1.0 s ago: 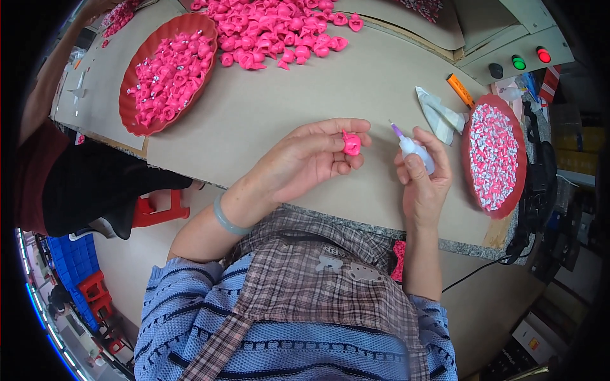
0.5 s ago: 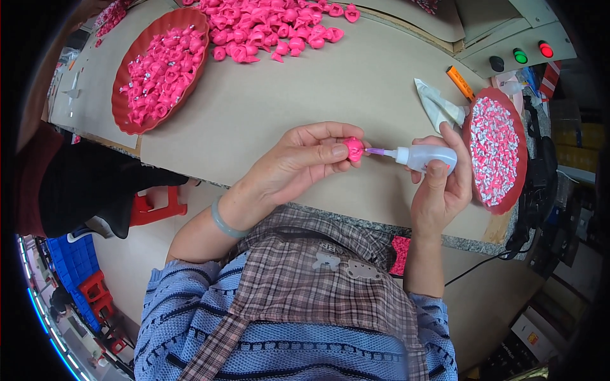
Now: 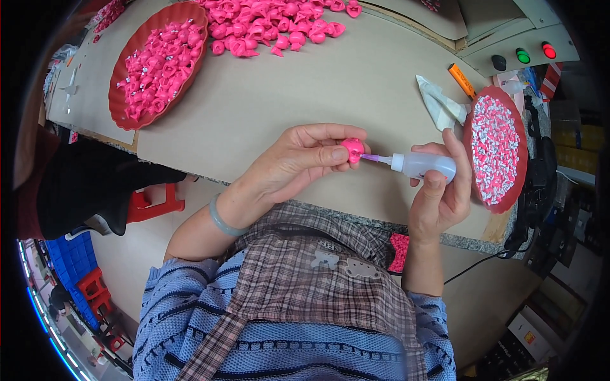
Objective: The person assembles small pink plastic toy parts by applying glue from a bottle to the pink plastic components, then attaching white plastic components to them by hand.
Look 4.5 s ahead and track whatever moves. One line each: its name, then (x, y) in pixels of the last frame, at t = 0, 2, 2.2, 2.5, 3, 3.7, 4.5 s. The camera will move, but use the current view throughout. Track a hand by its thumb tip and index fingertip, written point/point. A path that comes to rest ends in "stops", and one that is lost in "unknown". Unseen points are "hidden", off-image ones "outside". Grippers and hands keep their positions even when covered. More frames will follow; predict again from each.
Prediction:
glue bottle with purple nozzle: (420, 166) (418, 163) (415, 166) (412, 163) (423, 155) (436, 2) outside
right hand: (433, 172)/(448, 129) (429, 172)/(445, 131) (425, 174)/(441, 132) (423, 174)/(439, 132) (429, 157)/(444, 125) (414, 2)/outside outside

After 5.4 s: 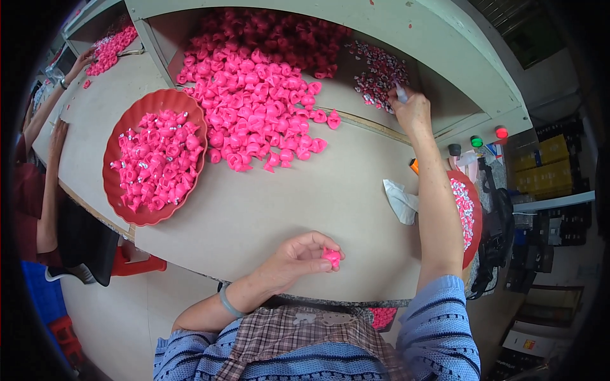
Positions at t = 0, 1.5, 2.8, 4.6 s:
glue bottle with purple nozzle: (401, 95) (385, 256) (369, 273) hidden
right hand: (393, 97)/(392, 92) (356, 259)/(355, 247) (339, 266)/(347, 256) unknown

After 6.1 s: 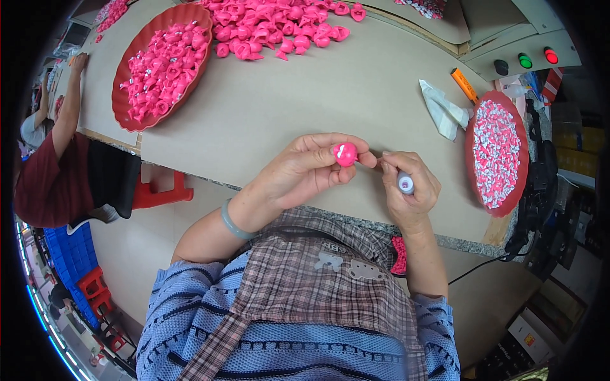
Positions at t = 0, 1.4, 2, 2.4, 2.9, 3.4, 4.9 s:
glue bottle with purple nozzle: (405, 183) (390, 179) (416, 157) (434, 154) (437, 166) (425, 174) (422, 174)
pink plastic toy part: hidden hidden (356, 139) (352, 155) stops
left hand: (340, 147)/(362, 143) (336, 43)/(349, 29) (345, 128)/(364, 123) (346, 146)/(368, 140) (347, 153)/(364, 141) (344, 148)/(362, 141) (346, 149)/(355, 145)
right hand: (384, 160)/(390, 154) (374, 164)/(376, 158) (413, 159)/(419, 136) (433, 159)/(443, 133) (463, 170)/(457, 129) (442, 183)/(449, 138) (432, 188)/(448, 145)

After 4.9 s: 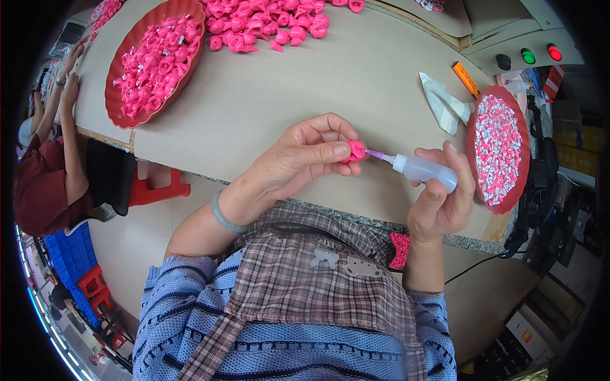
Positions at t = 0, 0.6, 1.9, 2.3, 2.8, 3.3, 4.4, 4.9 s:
glue bottle with purple nozzle: (423, 171) (422, 171) (446, 118) (440, 21) outside (414, 7) (410, 173) (405, 176)
left hand: (344, 144)/(354, 139) (343, 145)/(353, 138) (341, 150)/(345, 133) (342, 151)/(350, 137) (345, 154)/(354, 138) (340, 147)/(351, 132) (359, 155)/(367, 146) (362, 157)/(368, 149)
right hand: (434, 186)/(451, 141) (434, 184)/(450, 141) (442, 118)/(453, 97) (419, 20)/(422, 13) (406, 2)/outside (396, 15)/(396, 10) (374, 166)/(378, 148) (370, 166)/(373, 153)

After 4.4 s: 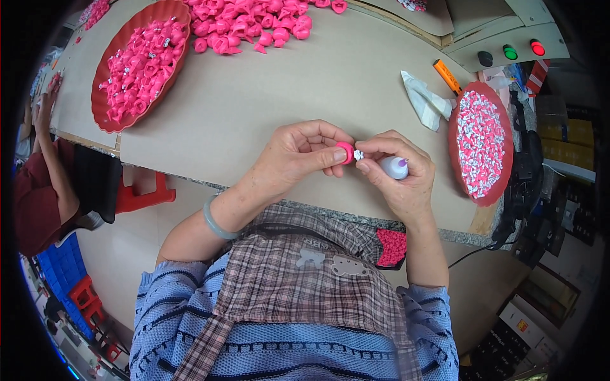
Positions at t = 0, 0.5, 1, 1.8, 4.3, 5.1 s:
glue bottle with purple nozzle: (394, 168) (389, 171) (369, 174) (383, 181) (371, 184) (383, 178)
pink plastic toy part: (345, 153) (345, 154) (330, 154) (344, 156) (342, 156) (327, 141)
small white plastic piece: (358, 155) (356, 157) (340, 158) (354, 158) (350, 156) (320, 137)
left hand: (342, 152)/(350, 143) (345, 154)/(351, 146) (334, 155)/(337, 149) (346, 158)/(349, 149) (346, 156)/(346, 153) (317, 136)/(341, 126)
right hand: (358, 162)/(361, 144) (354, 163)/(356, 149) (340, 164)/(345, 150) (360, 161)/(365, 155) (358, 161)/(360, 154) (361, 155)/(366, 149)

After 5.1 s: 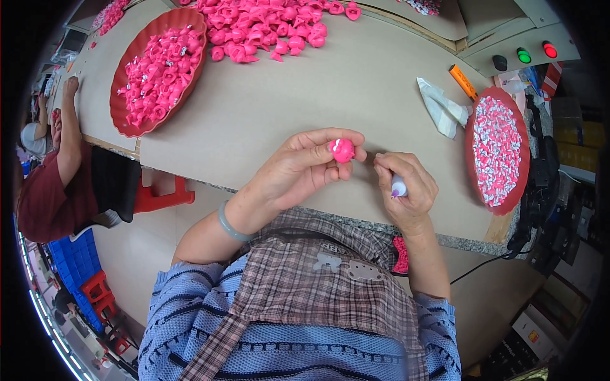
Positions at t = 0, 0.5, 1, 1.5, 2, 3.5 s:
glue bottle with purple nozzle: (398, 187) (397, 184) (394, 180) (394, 180) (393, 180) (381, 178)
pink plastic toy part: (343, 150) (322, 138) (330, 155) (326, 153) (334, 152) (349, 154)
small white plastic piece: (336, 146) (315, 129) (320, 160) (316, 158) hidden hidden
left hand: (333, 145)/(358, 135) (314, 137)/(337, 129) (329, 154)/(332, 146) (327, 149)/(322, 142) (333, 167)/(334, 143) (345, 164)/(352, 144)
right hand: (377, 163)/(382, 157) (377, 165)/(381, 159) (375, 161)/(378, 155) (374, 162)/(378, 156) (374, 162)/(378, 156) (352, 163)/(360, 145)

